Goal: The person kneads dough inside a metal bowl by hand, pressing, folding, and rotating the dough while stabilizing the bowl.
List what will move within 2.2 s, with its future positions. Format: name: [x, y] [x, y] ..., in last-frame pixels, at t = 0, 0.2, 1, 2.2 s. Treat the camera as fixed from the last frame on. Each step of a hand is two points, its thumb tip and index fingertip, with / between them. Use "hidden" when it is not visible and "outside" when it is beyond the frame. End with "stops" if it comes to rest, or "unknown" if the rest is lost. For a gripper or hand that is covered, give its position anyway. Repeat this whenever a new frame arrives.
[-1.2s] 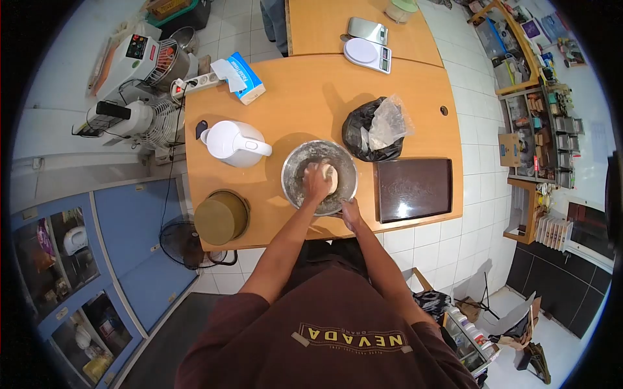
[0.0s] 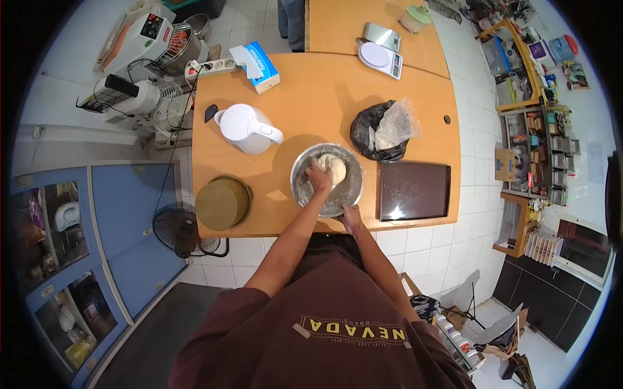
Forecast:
ball of dough: [332, 170] [331, 170] [341, 174] [323, 181]
left hand: [329, 167]/[313, 157] [332, 174]/[322, 155] [343, 185]/[347, 165] [300, 182]/[297, 162]
right hand: [341, 203]/[339, 198] [338, 204]/[336, 199] [346, 202]/[344, 197] [322, 186]/[325, 165]

